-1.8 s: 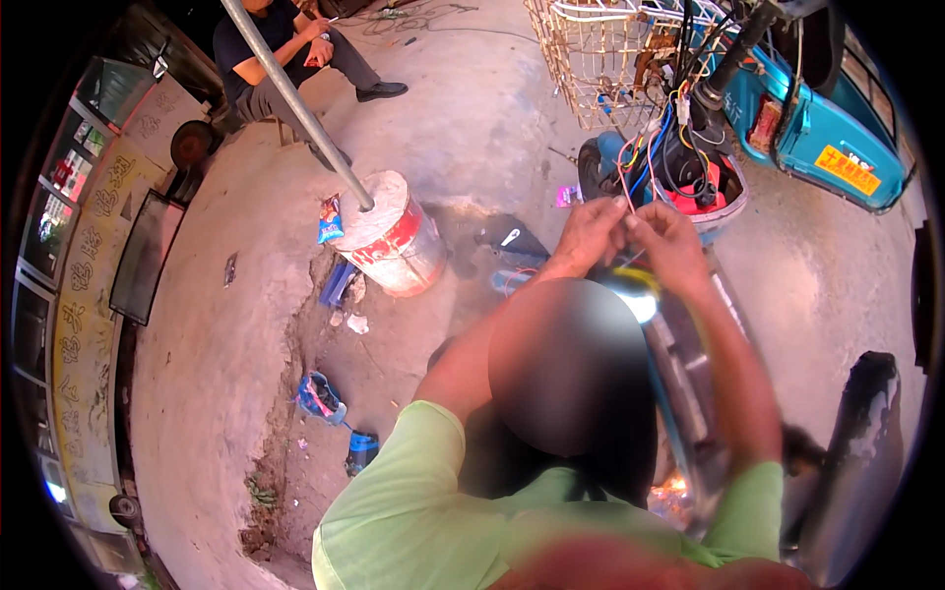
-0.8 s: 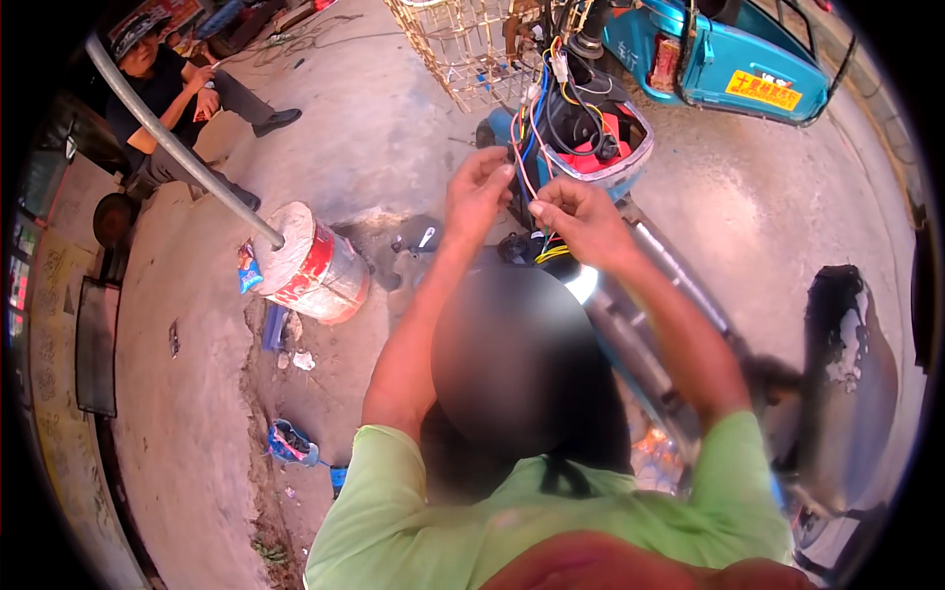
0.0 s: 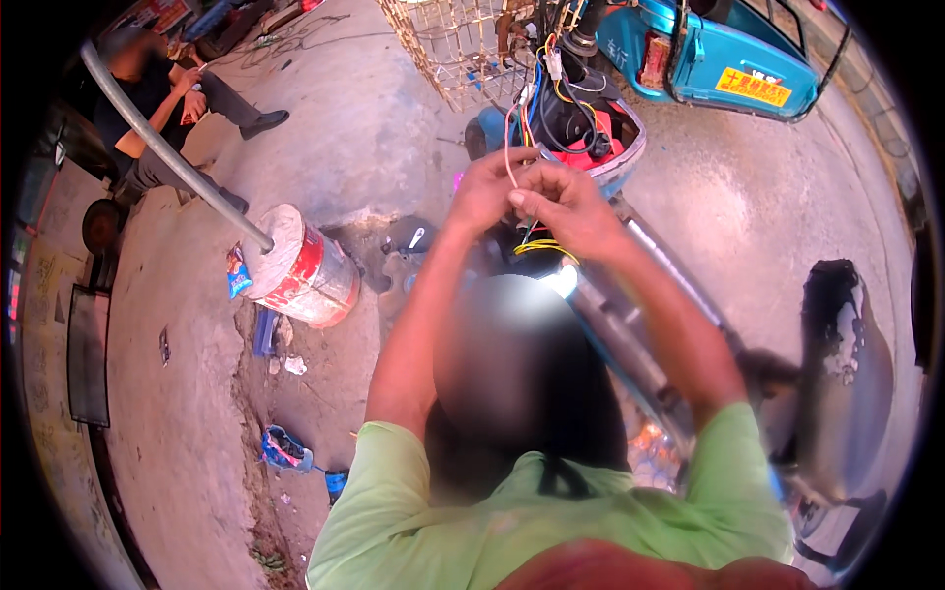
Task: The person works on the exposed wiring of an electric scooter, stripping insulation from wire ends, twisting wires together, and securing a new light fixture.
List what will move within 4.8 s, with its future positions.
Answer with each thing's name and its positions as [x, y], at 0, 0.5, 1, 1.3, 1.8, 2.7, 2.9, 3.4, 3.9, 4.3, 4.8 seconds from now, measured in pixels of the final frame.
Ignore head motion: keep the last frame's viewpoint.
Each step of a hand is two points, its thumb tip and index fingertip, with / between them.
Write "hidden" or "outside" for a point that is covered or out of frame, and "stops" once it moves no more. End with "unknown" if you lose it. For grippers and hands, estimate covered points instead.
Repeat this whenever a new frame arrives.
round LED headlight with yellow leads: [548, 268] [557, 263] [559, 268] [557, 267] [564, 273] [541, 277] [530, 272] [556, 279] [572, 290] stops
pink scooter wires: [508, 159] [530, 137] [518, 153] [514, 150] [517, 151] [556, 140] [544, 134] [532, 158] [544, 163] [555, 176] [560, 175]
left hand: [531, 171]/[536, 155] [491, 162]/[497, 151] [501, 98]/[495, 90] [513, 58]/[507, 65] [481, 7]/[491, 12] [484, 220]/[518, 213] [469, 242]/[502, 234] [497, 253]/[511, 238] [480, 273]/[486, 263] [437, 368]/[428, 345] [437, 355]/[430, 335]
right hand: [513, 201]/[516, 204] [536, 170]/[539, 177] [525, 197]/[528, 201] [521, 201]/[525, 206] [526, 210]/[530, 215] [554, 156]/[548, 167] [540, 156]/[536, 165] [530, 195]/[532, 201] [548, 208]/[552, 220] [559, 211]/[559, 219] [561, 214]/[561, 220]

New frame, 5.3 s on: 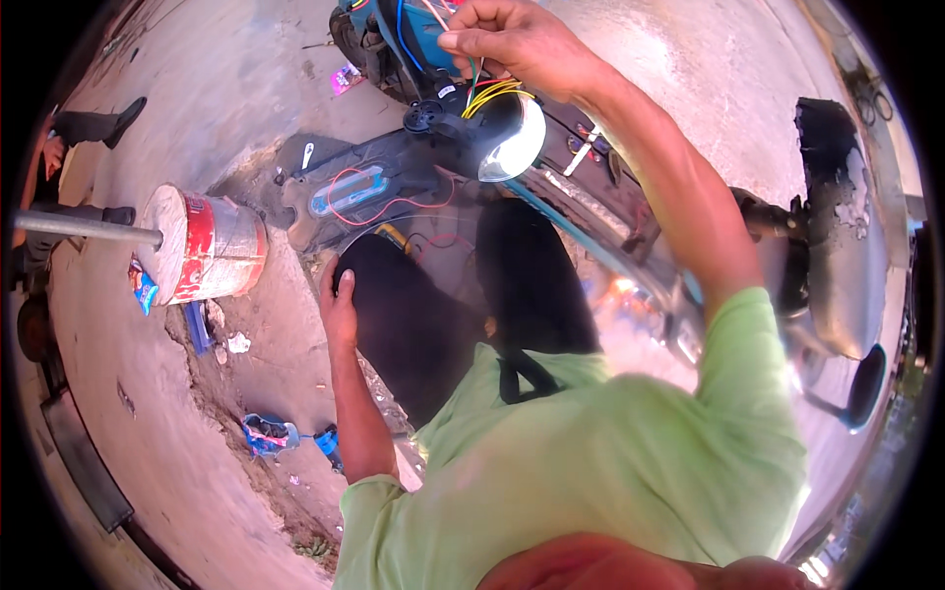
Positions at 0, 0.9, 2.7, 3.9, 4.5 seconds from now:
round LED headlight with yellow leads: [499, 136] [468, 155] [420, 169] [443, 166] [455, 169]
pink scooter wires: [437, 15] [406, 17] [351, 31] [384, 30] [401, 19]
black electrical tape: hidden hidden [620, 168] [553, 87] [458, 35]
left hand: [347, 272]/[335, 256] [311, 153]/[313, 126] [360, 86]/[366, 84] [393, 90]/[394, 76] [413, 67]/[407, 50]
right hand: [452, 40]/[459, 49] [424, 75]/[435, 82] [631, 186]/[639, 168] [581, 90]/[547, 78] [491, 75]/[460, 35]

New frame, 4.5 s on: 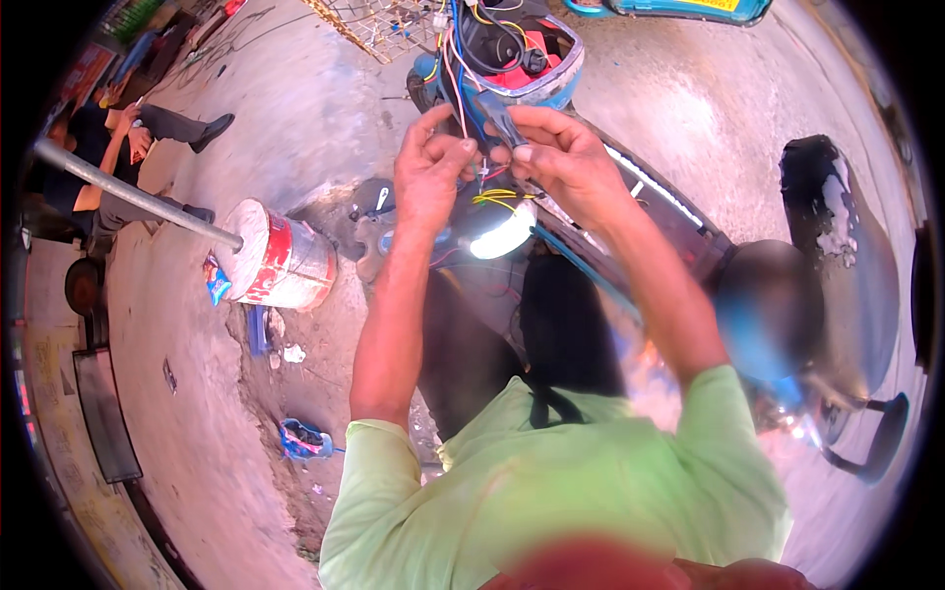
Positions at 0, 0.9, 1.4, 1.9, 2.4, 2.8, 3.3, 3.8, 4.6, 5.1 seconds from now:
round LED headlight with yellow leads: [498, 224] [494, 226] [506, 220] [504, 233] [498, 236] [507, 237] [509, 240] [508, 240] [494, 239] [498, 242]
pink scooter wires: [459, 100] [456, 74] [462, 72] [465, 100] [469, 101] [470, 104] [473, 111] [470, 113] [466, 111] [461, 106]
black electrical tape: [498, 119] [457, 116] [455, 111] [427, 127] [436, 149] [442, 169] [458, 172] [450, 178] [443, 168] [437, 167]
left hand: [468, 141]/[464, 126] [448, 115]/[464, 129] [445, 110]/[457, 128] [427, 131]/[435, 138] [450, 157]/[445, 167] [436, 175]/[425, 157] [463, 195]/[456, 180] [430, 187]/[430, 175] [448, 189]/[445, 186] [434, 178]/[428, 168]
right hand: [520, 152]/[500, 118] [484, 141]/[464, 103] [469, 160]/[486, 116] [483, 155]/[486, 144] [468, 179]/[478, 160] [471, 185]/[479, 164] [477, 179]/[477, 165] [480, 174]/[475, 165] [464, 181]/[462, 166] [462, 182]/[465, 170]

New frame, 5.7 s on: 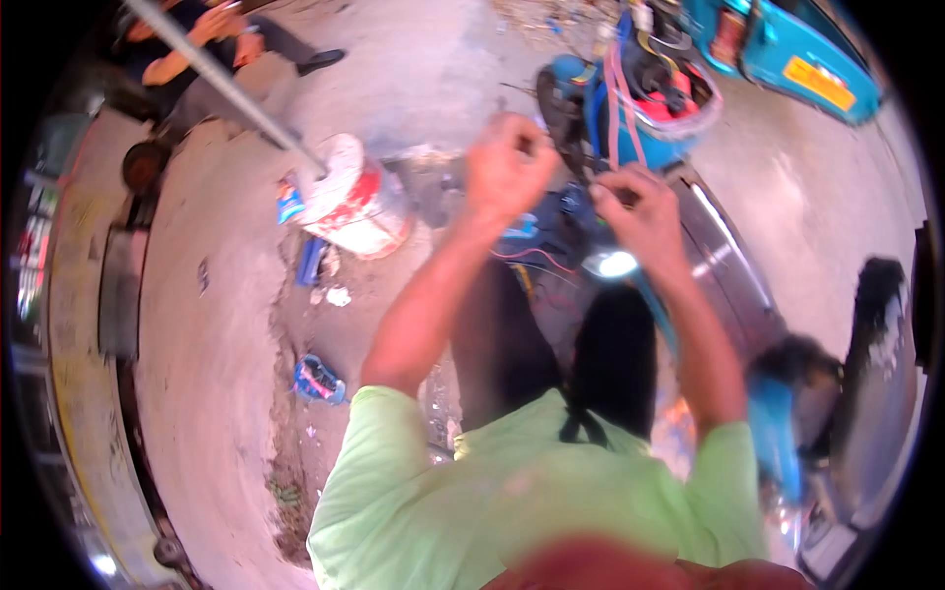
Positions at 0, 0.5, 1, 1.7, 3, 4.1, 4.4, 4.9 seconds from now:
pink scooter wires: [619, 125] [617, 121] [613, 115] [600, 114] [618, 117] [611, 124] stops
black electrical tape: [520, 143] hidden hidden hidden [569, 170] [568, 170] [586, 180] [601, 171]
left hand: [543, 148]/[538, 139] [578, 178]/[573, 169] [567, 162]/[559, 157] [552, 174]/[546, 171] [562, 153]/[562, 158] [560, 180]/[559, 161] [572, 187]/[573, 168] [597, 177]/[601, 158]
right hand: [595, 193]/[597, 186] [594, 190]/[599, 183] [590, 187]/[591, 181] [570, 194]/[584, 185] [582, 192]/[601, 182] [607, 189]/[611, 165] [620, 190]/[614, 174] [627, 184]/[623, 165]

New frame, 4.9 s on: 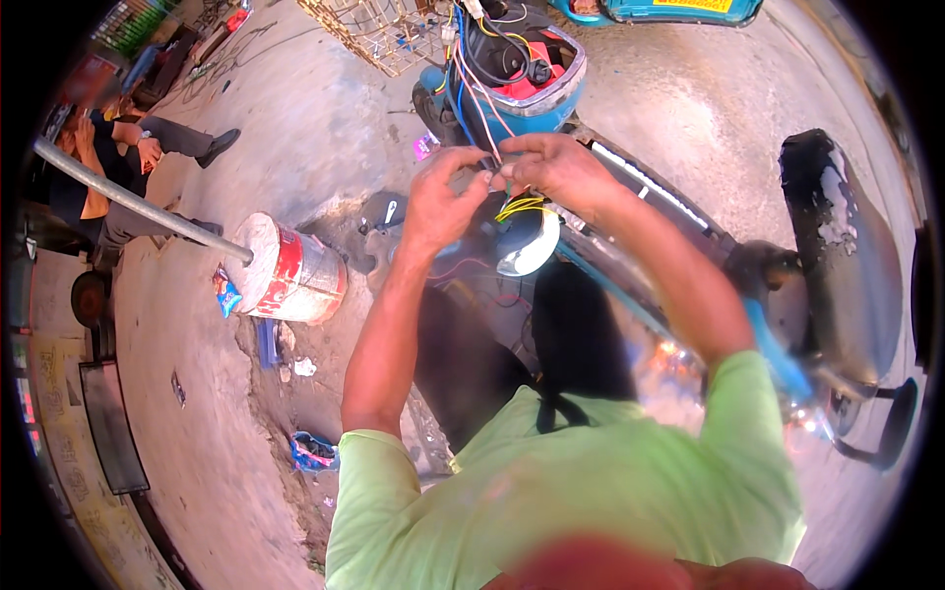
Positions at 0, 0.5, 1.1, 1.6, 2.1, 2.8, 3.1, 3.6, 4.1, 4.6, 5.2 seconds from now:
pink scooter wires: [486, 121] [488, 120] [486, 114] [495, 98] [485, 102] [475, 102] [480, 101] [480, 119] [481, 99] [486, 104] [484, 108]
black electrical tape: [484, 168] [487, 171] [489, 161] [510, 156] hidden hidden hidden [481, 171] [487, 166] [494, 162] [497, 160]
left hand: [482, 175]/[481, 156] [480, 178]/[483, 155] [486, 164]/[475, 151] [489, 129]/[490, 127] [505, 148]/[500, 137] [496, 136]/[484, 142] [495, 146]/[488, 147] [475, 171]/[470, 157] [503, 140]/[488, 122] [496, 173]/[508, 137] [490, 170]/[504, 140]
right hand: [511, 171]/[505, 153] [510, 172]/[508, 167] [504, 181]/[506, 171] [522, 166]/[522, 164] [513, 163]/[511, 164] [503, 161]/[501, 164] [500, 163]/[500, 164] [495, 168]/[496, 170] [500, 175]/[503, 172] stops

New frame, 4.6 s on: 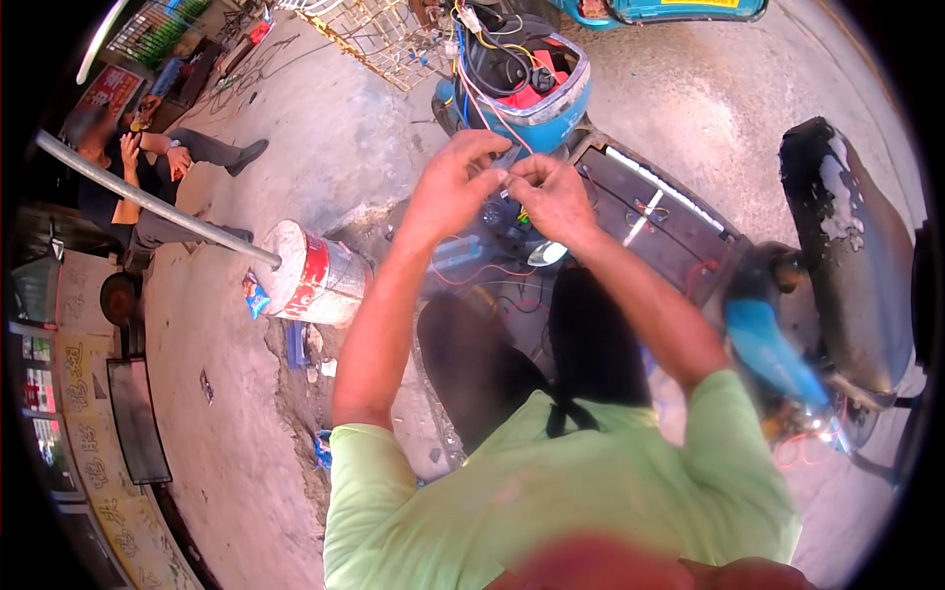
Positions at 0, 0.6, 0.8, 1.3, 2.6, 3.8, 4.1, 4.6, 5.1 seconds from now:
round LED headlight with yellow leads: [543, 248] [544, 249] [535, 248] [534, 247] [535, 250] [536, 256] [534, 257] [531, 261] [522, 259]
pink scooter wires: [490, 115] [488, 119] [480, 109] [485, 123] [483, 121] [483, 136] [483, 135] [484, 125] [477, 128]
black electrical tape: [498, 171] [500, 170] [501, 167] [504, 160] [491, 165] [480, 191] [482, 190] hidden hidden
left hand: [500, 181]/[510, 147] [494, 179]/[506, 150] [502, 156]/[503, 139] [493, 181]/[493, 162] [482, 145]/[471, 129] [465, 197]/[466, 194] [465, 199]/[467, 196] [488, 162]/[482, 159] [491, 158]/[487, 160]
right hand: [509, 181]/[511, 180] [509, 179]/[512, 180] [501, 180]/[504, 181] [506, 173]/[506, 177] [497, 178]/[502, 181] [499, 186]/[505, 186] [498, 185]/[505, 184] [499, 186]/[504, 184] [493, 188]/[494, 190]

